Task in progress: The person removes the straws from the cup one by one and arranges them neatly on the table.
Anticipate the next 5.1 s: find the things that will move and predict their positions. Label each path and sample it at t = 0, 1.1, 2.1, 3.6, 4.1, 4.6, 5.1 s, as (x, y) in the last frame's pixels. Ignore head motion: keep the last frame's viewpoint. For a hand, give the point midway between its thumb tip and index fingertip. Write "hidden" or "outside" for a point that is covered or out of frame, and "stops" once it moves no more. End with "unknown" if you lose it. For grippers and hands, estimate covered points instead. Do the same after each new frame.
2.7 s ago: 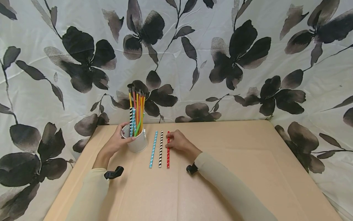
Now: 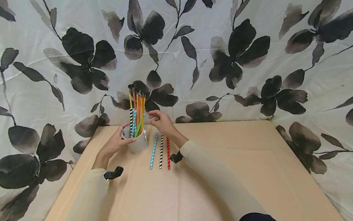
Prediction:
green patterned straw: (138, 131) (138, 131) (143, 126) (147, 120) (152, 113) (159, 112) (167, 114)
right hand: (147, 118) (143, 115) (140, 124) (147, 114) (153, 105) (160, 102) (166, 106)

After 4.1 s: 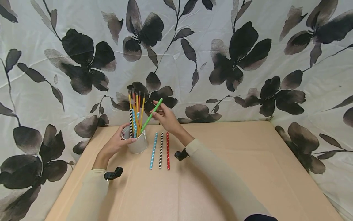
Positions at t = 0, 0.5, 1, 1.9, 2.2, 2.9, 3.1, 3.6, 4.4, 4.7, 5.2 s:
green patterned straw: (151, 115) (158, 114) (167, 117) (175, 130) (177, 132) (180, 135) (180, 137) (180, 142) (180, 145) stops
right hand: (151, 107) (159, 104) (164, 108) (173, 120) (174, 122) (177, 126) (176, 128) (175, 135) (174, 141) stops

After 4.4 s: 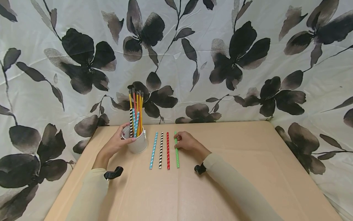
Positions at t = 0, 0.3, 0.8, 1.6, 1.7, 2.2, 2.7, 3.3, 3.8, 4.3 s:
right hand: (173, 143) (172, 143) (173, 142) (173, 144) (173, 143) (168, 134) (159, 127) (145, 123) (137, 121) (134, 118)

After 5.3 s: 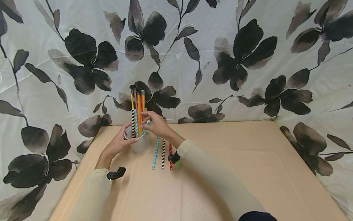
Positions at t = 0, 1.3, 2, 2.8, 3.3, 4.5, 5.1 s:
blue polka-dot straw: (141, 126) (145, 122) (155, 113) (172, 123) (177, 129) (186, 140) (187, 143)
right hand: (139, 121) (141, 119) (155, 104) (170, 113) (175, 118) (184, 130) (185, 135)

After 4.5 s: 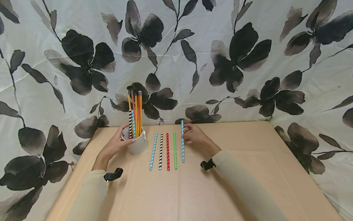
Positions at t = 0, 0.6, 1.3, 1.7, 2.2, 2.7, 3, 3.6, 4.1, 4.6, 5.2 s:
blue polka-dot straw: (183, 141) (184, 145) (183, 150) stops
right hand: (181, 132) (182, 136) (181, 140) (181, 142) (182, 141) (178, 134) (171, 128) (160, 122) (149, 122) (136, 121) (128, 116)

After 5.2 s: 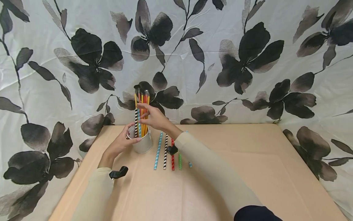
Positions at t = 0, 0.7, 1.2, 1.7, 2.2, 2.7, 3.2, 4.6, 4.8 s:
black and white striped straw: (136, 123) (140, 128) (142, 127) (141, 127) (142, 123) (146, 117) (152, 113) (180, 124) (184, 126)
right hand: (136, 114) (136, 116) (139, 124) (137, 130) (138, 123) (143, 112) (151, 104) (178, 115) (182, 117)

